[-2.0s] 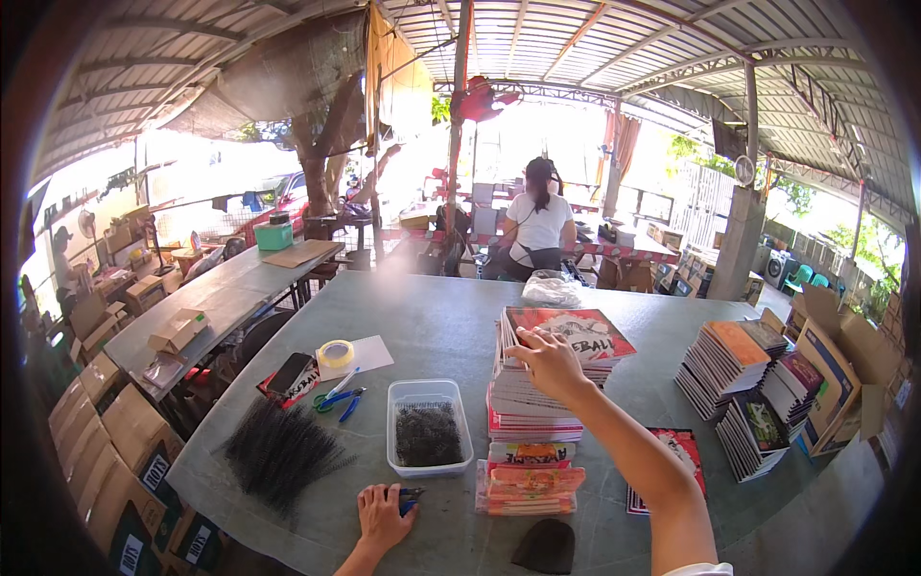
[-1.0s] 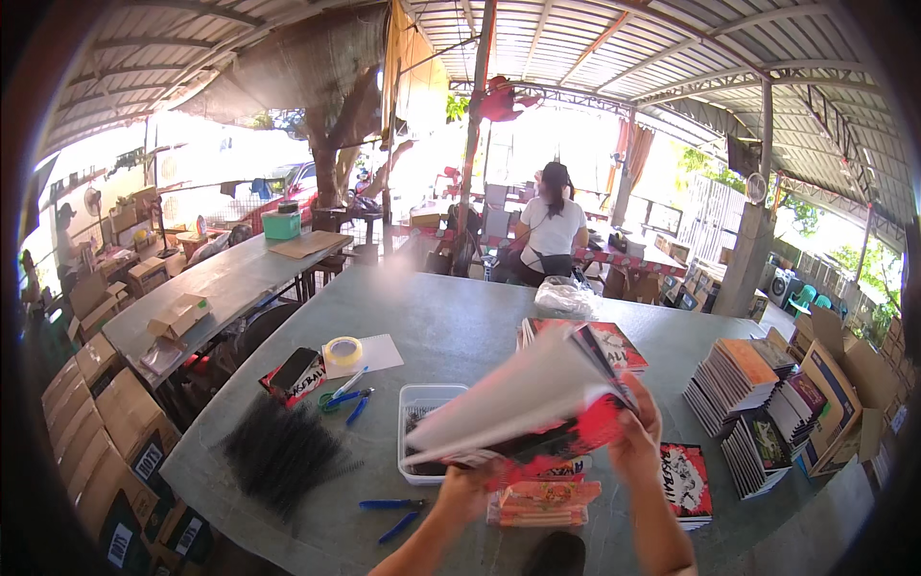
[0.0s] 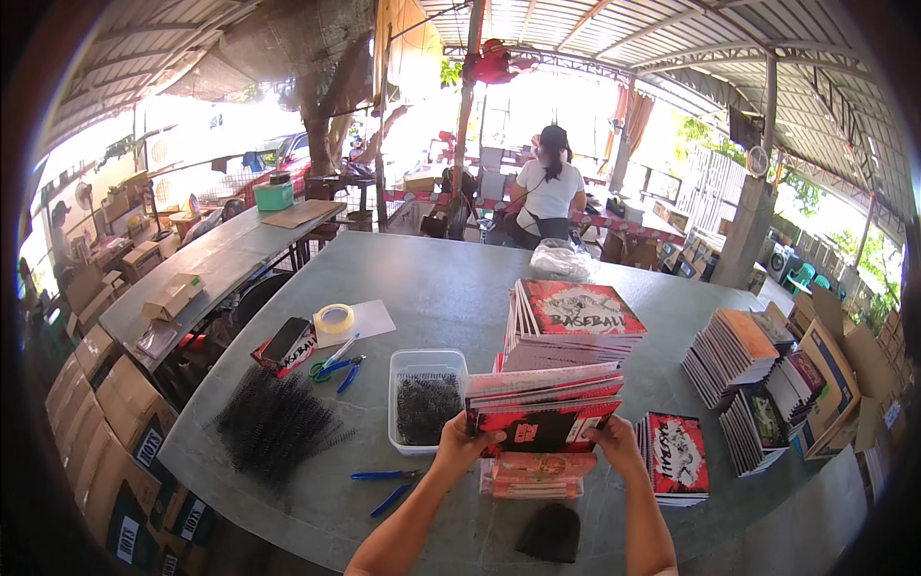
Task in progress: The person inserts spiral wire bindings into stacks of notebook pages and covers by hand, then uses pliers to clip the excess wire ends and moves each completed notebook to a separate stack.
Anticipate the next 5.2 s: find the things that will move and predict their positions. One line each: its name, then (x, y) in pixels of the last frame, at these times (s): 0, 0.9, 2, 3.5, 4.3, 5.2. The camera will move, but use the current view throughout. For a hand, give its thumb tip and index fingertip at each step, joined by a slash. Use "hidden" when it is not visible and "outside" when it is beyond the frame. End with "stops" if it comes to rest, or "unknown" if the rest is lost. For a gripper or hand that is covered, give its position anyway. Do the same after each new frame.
black rubber pad: (548, 533) (548, 533) (548, 533) (548, 533) (548, 533) (510, 479)
bundle of unbound red notebooks: (543, 410) (581, 420) stops
red baseball notebook: hidden hidden (546, 437) (548, 443) (557, 442) (526, 445)
black spiral binding coil: hidden hidden hidden (461, 432) (461, 430) (441, 443)
left hand: (502, 434)/(496, 416) (287, 479)/(275, 476) (391, 445)/(393, 429) (462, 421)/(459, 418) (461, 429)/(454, 429) (475, 460)/(483, 444)
right hand: (582, 436)/(584, 421) (590, 398)/(597, 382) (462, 429)/(476, 423) (481, 432)/(479, 424) (486, 429)/(490, 419) (528, 442)/(526, 436)

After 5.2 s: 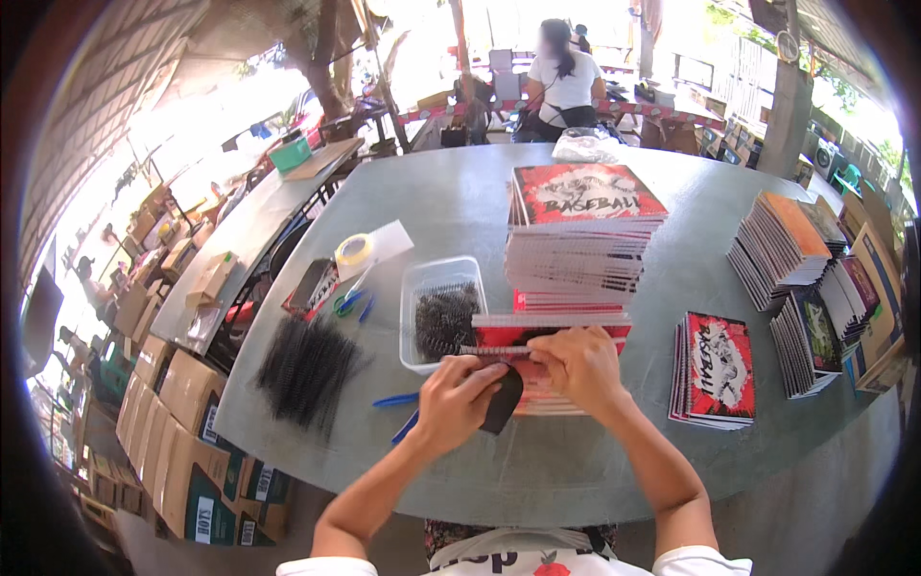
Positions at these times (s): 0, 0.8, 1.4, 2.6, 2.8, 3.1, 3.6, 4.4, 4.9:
black rubber pad: (502, 399) (406, 347) (492, 358) (507, 456) (507, 456) (507, 456) (509, 456) (518, 392) (503, 371)
red baseball notebook: (535, 357) (556, 357) (560, 356) (545, 352) (545, 353) (543, 358) (541, 359) (541, 345) (546, 351)
black spiral binding coil: (439, 361) (427, 338) (417, 319) (406, 371) (409, 369) (436, 362) (434, 367) (447, 338) (483, 342)
left hand: (479, 377)/(483, 359) (366, 339)/(326, 324) (472, 346)/(468, 327) (491, 356)/(497, 340) (490, 357)/(498, 344) (504, 410)/(512, 398) (511, 459)/(508, 420) (503, 378)/(503, 358) (484, 366)/(481, 352)
right hand: (536, 354)/(534, 347) (494, 354)/(503, 349) (545, 352)/(544, 347) (523, 359)/(525, 344) (526, 368)/(521, 352) (524, 353)/(529, 340) (526, 353)/(526, 346) (549, 352)/(549, 342) (570, 350)/(564, 343)

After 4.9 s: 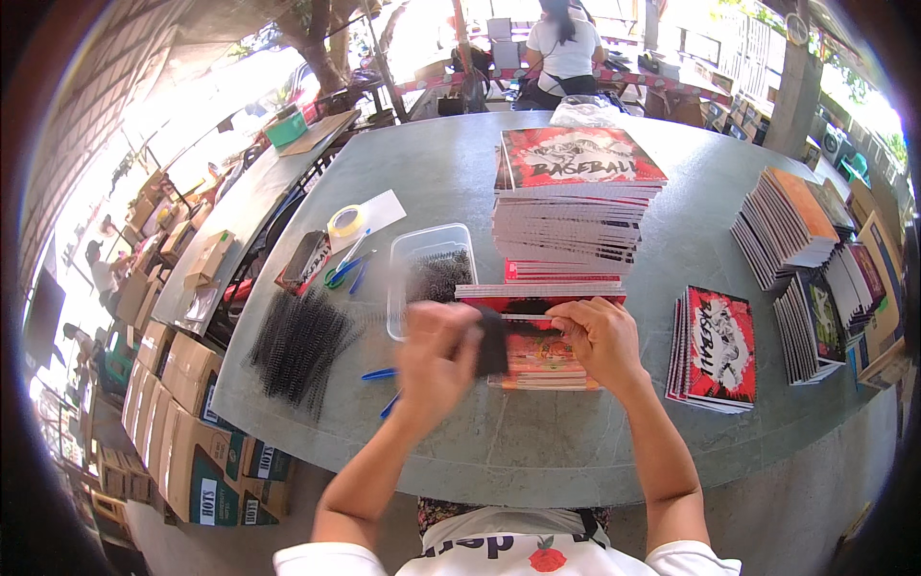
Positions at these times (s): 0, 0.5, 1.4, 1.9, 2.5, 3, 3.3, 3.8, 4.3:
black rubber pad: (486, 344) (474, 327) (531, 381) (550, 335) (581, 350) (552, 413) stops
red baseball notebook: (535, 323) (541, 323) (529, 317) (565, 316) (534, 324) (527, 335) (527, 334) (520, 329) (519, 336)
black spiral binding coil: (468, 312) (472, 310) (478, 305) (478, 302) (501, 310) (504, 323) (502, 323) (509, 313) (504, 321)
left hand: (468, 338)/(463, 323) (485, 335)/(486, 316) (530, 347)/(538, 332) (544, 317)/(549, 300) (576, 332)/(585, 306) (566, 342)/(589, 315) (581, 346)/(581, 327) (602, 326)/(604, 312) (384, 410)/(393, 373)
right hand: (561, 322)/(555, 315) (561, 328)/(555, 321) (579, 318)/(578, 314) (602, 309)/(579, 313) (609, 310)/(579, 316) (579, 336)/(575, 321) (584, 336)/(576, 322) (589, 332)/(580, 319) (585, 320)/(578, 319)

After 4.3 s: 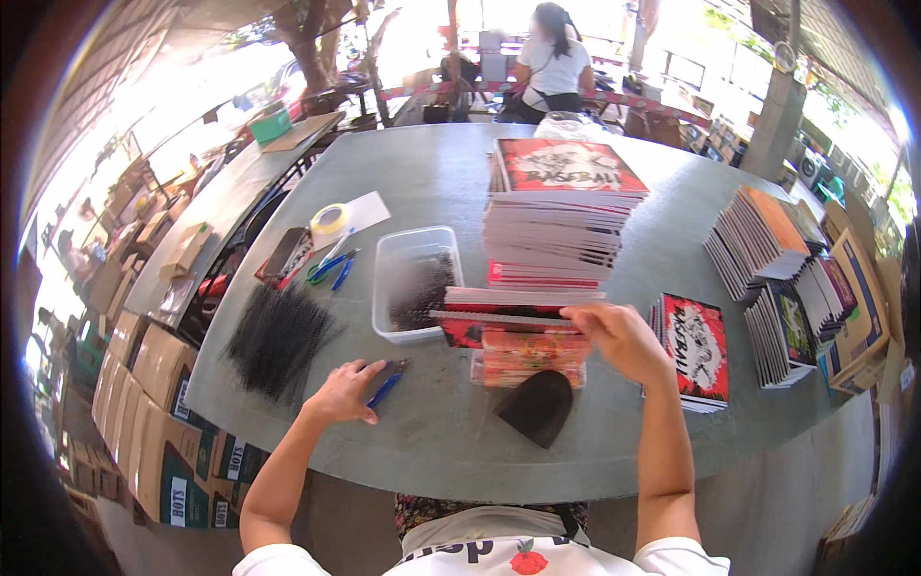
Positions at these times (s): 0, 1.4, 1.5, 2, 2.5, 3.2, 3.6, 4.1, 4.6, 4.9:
blue-handled cutting pliers: (386, 382) (411, 344) (416, 348) (399, 384) (397, 390) (378, 395) stops
red baseball notebook: (515, 327) (509, 316) (516, 314) (687, 256) (689, 349) (699, 354) stops
red baseball notebook: hidden hidden hidden hidden hidden hidden hidden (533, 334) (541, 315) (540, 313)
black spiral binding coil: (497, 317) (517, 286) (526, 285) (750, 269) (725, 348) (731, 357) hidden hidden hidden hidden
black spiral binding coil: hidden hidden hidden hidden hidden hidden hidden hidden (410, 331) (406, 358)
left hand: (369, 406)/(379, 369) (439, 327)/(434, 343) (438, 336)/(438, 348) (398, 396)/(386, 372) (392, 404)/(378, 375) (293, 409)/(285, 406) (305, 389)/(296, 389) (236, 334)/(234, 324) (419, 323)/(421, 313) (420, 333)/(425, 326)
right hand: (574, 317)/(566, 317) (447, 293)/(444, 281) (452, 296)/(442, 278) (737, 270)/(747, 258) (717, 360)/(727, 365) (732, 371)/(737, 354) (467, 324)/(461, 280) (483, 353)/(469, 338) (454, 323)/(478, 311) (472, 316)/(476, 308)

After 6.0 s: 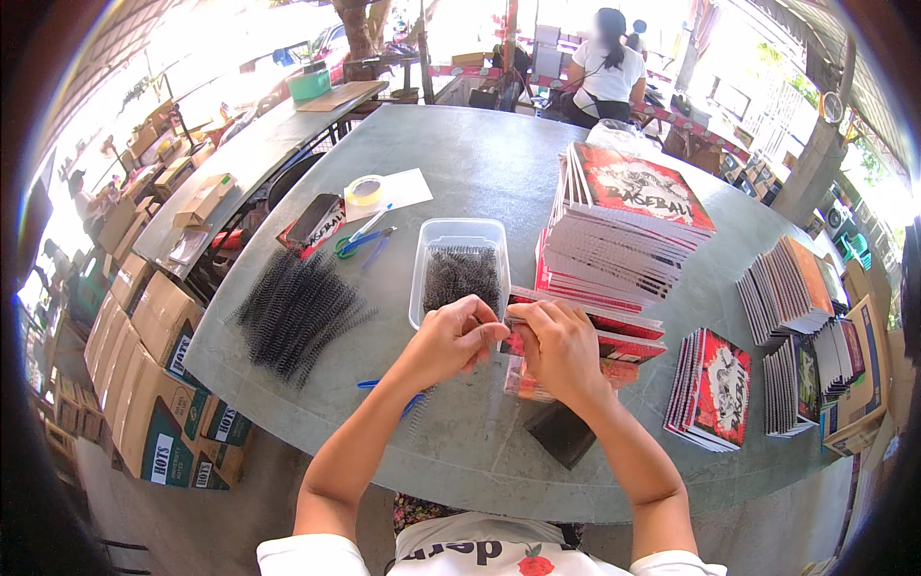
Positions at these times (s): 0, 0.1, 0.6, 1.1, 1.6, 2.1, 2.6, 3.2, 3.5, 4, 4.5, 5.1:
black rubber pad: (561, 433) (561, 433) (561, 433) (561, 433) (561, 433) (561, 433) (561, 433) (513, 363) (511, 372) (525, 358) (553, 373) (584, 346)
red baseball notebook: (587, 344) (586, 343) (581, 340) (584, 341) (586, 338) (581, 336) (586, 340) (575, 335) (564, 345) (573, 342) (575, 335) (592, 339)
black spiral binding coil: (439, 377) (445, 366) (469, 335) (477, 321) (486, 314) (477, 314) (465, 311) (446, 324) (439, 322) (461, 314) (513, 308) hidden
left hand: (494, 325)/(492, 339) (495, 322)/(488, 330) (480, 329)/(482, 307) (472, 332)/(467, 330) (489, 316)/(481, 304) (487, 325)/(482, 322) (540, 408)/(542, 385) (497, 360)/(502, 339) (491, 360)/(508, 347) (504, 342)/(516, 322) (544, 349)/(557, 330) (558, 323)/(572, 302)
right hand: (521, 333)/(514, 312) (519, 330)/(512, 312) (523, 328)/(526, 319) (511, 324)/(519, 311) (516, 326)/(520, 314) (518, 321)/(521, 318) (527, 311)/(532, 296) (563, 338)/(567, 330) (549, 337)/(546, 329) (568, 345)/(563, 319) (612, 341)/(608, 335) (605, 344)/(600, 335)

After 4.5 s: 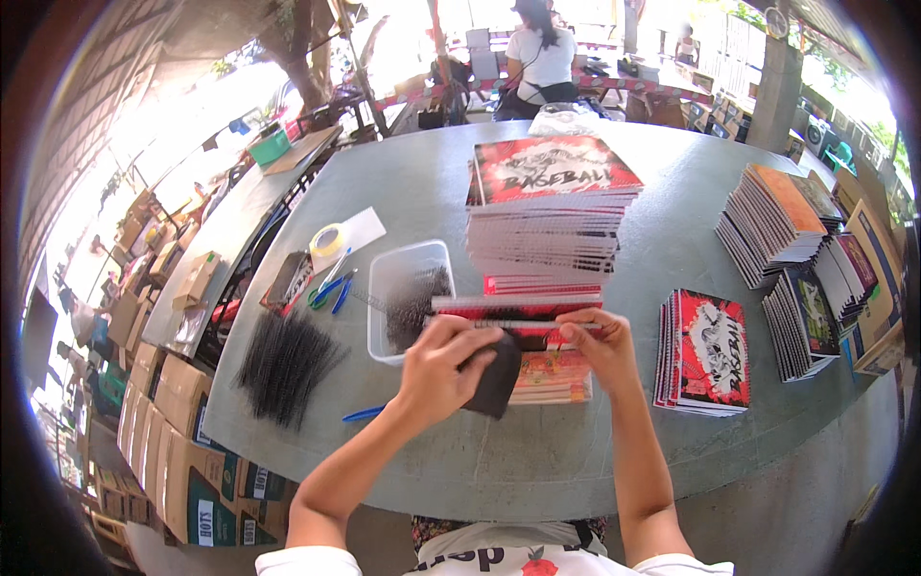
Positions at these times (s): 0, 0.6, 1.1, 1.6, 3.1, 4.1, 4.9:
blue-handled cutting pliers: (366, 415) (366, 415) (366, 415) (366, 415) (366, 415) (402, 352) (385, 368)
black rubber pad: (492, 376) (511, 344) (536, 340) (552, 328) (556, 438) stops
red baseball notebook: (521, 333) (540, 333) (555, 329) (574, 326) (509, 340) (503, 340) (520, 340)
black spiral binding coil: (446, 321) hidden hidden hidden (505, 331) (445, 315) (445, 312)
left hand: (484, 354)/(489, 334) (483, 327)/(487, 304) (509, 319)/(516, 297) (525, 300)/(527, 278) (593, 352)/(590, 331) (438, 352)/(433, 359) (414, 346)/(439, 356)
right hand: (560, 330)/(557, 325) (555, 334)/(549, 327) (570, 326)/(559, 320) (593, 321)/(565, 316) (590, 340)/(587, 322) (441, 322)/(432, 305) (441, 315)/(453, 310)

